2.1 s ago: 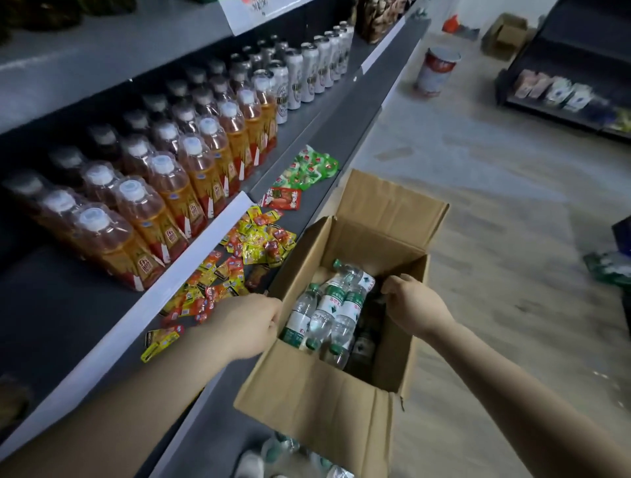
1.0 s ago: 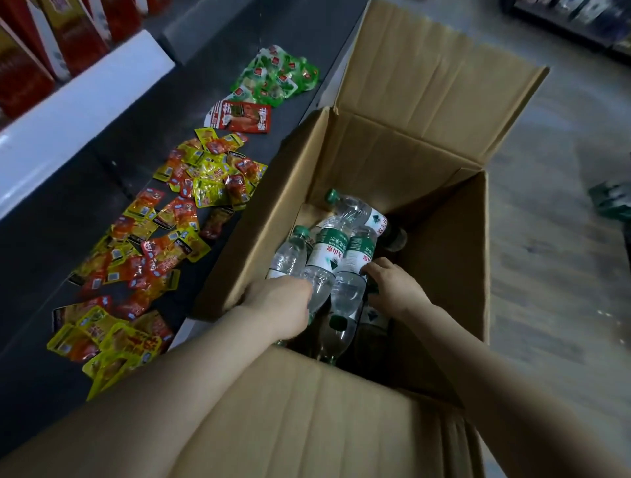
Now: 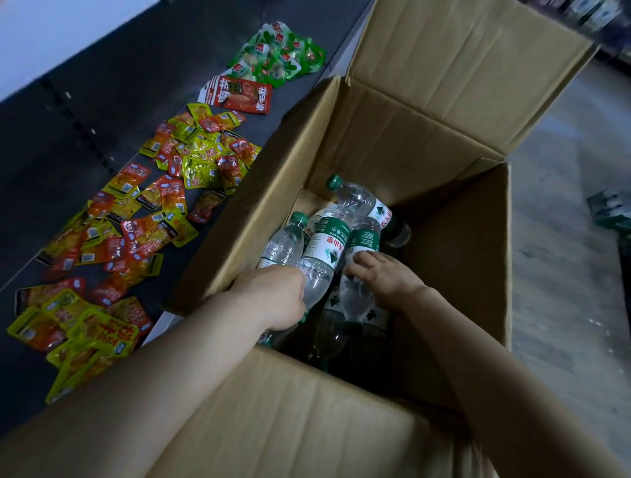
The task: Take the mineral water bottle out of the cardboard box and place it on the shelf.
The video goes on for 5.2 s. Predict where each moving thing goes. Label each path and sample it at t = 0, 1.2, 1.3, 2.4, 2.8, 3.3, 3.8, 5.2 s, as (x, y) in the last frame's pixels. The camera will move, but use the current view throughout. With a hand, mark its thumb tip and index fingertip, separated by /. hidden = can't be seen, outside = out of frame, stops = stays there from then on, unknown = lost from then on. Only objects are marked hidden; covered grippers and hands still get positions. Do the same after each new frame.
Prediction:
clear water bottle with green cap: (360, 271) (368, 294) (370, 292) hidden hidden hidden hidden hidden
left hand: (297, 293)/(297, 295) (304, 287)/(309, 296) (308, 285)/(312, 296) unknown
right hand: (368, 288)/(340, 266) (373, 305)/(344, 269) (373, 304)/(354, 266) unknown

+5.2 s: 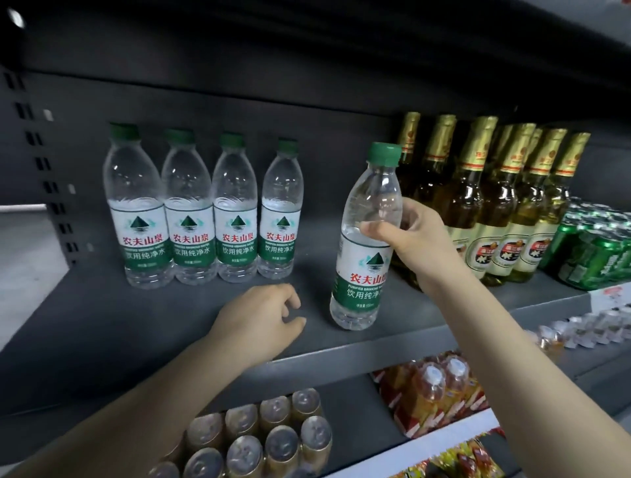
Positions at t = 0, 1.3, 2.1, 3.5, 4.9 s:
clear water bottle with green cap: (367, 241) (346, 234) (324, 215) (317, 212) (319, 211)
left hand: (306, 313)/(300, 302) (281, 194)/(268, 170) (288, 183)/(266, 159) (288, 184)/(263, 156) (286, 205)/(270, 180)
right hand: (360, 225)/(361, 209) (333, 278)/(345, 242) (320, 254)/(322, 223) (309, 251)/(318, 223) (329, 251)/(335, 236)

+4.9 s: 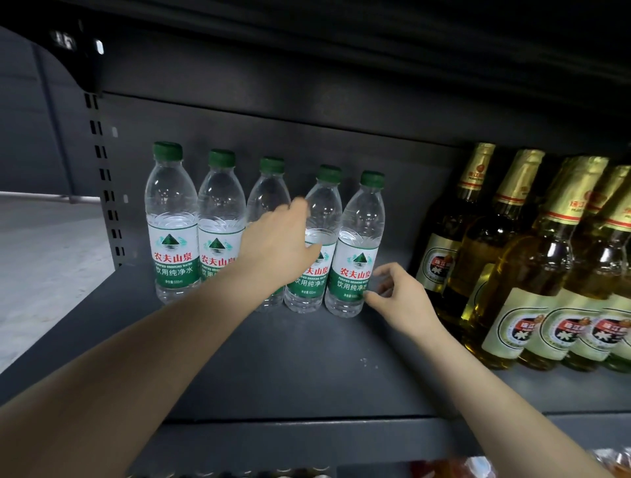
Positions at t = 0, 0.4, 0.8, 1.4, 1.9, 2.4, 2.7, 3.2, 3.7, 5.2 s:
left hand: (318, 239)/(305, 209) (320, 282)/(316, 255) (351, 352)/(348, 333) outside outside outside outside outside outside outside
right hand: (363, 293)/(372, 276) (380, 329)/(382, 313) (448, 389)/(446, 374) outside outside outside outside outside outside outside

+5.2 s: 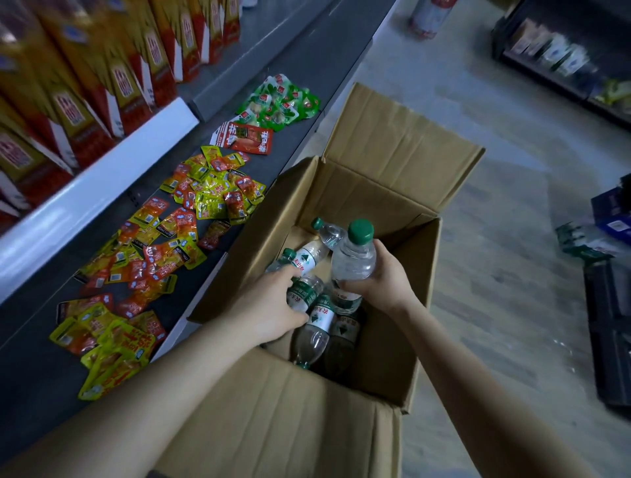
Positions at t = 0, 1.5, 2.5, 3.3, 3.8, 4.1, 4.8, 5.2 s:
left hand: (309, 311)/(305, 269) outside unknown

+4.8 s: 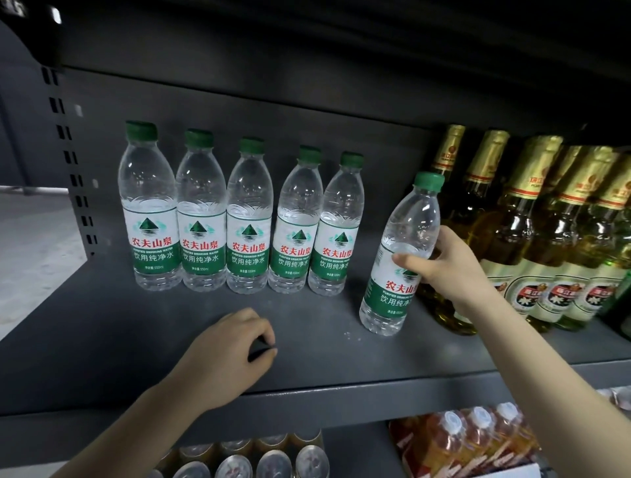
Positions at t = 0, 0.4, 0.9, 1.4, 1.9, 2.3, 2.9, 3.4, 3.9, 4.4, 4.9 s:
clear water bottle with green cap: (401, 257) (391, 242) (379, 232) stops
left hand: (281, 342)/(277, 342) (282, 343)/(276, 345) (282, 343)/(278, 339) (282, 341)/(278, 342) (283, 340)/(279, 340) (283, 340)/(279, 340) (282, 340)/(278, 341) (281, 342)/(278, 341) (279, 344)/(279, 339) (280, 375)/(285, 374) (386, 441)/(392, 455)
right hand: (392, 255)/(409, 230) (382, 241)/(399, 221) (368, 231)/(387, 214) (377, 246)/(384, 218) (374, 259)/(389, 228) (366, 271)/(389, 231) (365, 269)/(392, 230) (370, 269)/(394, 241) (374, 276)/(394, 244) (376, 329)/(377, 313) (508, 440)/(499, 419)

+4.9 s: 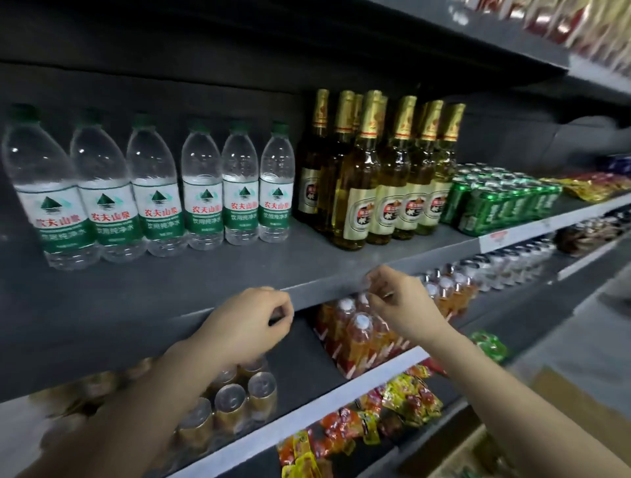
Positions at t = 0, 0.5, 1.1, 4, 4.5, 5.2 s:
clear water bottle with green cap: hidden outside outside outside outside (545, 451)
left hand: (290, 313)/(293, 318) (412, 397)/(411, 394) (493, 475)/(490, 477) outside outside (512, 469)/(499, 445)
right hand: (370, 295)/(365, 284) (523, 372)/(510, 357) outside outside outside (538, 449)/(542, 420)

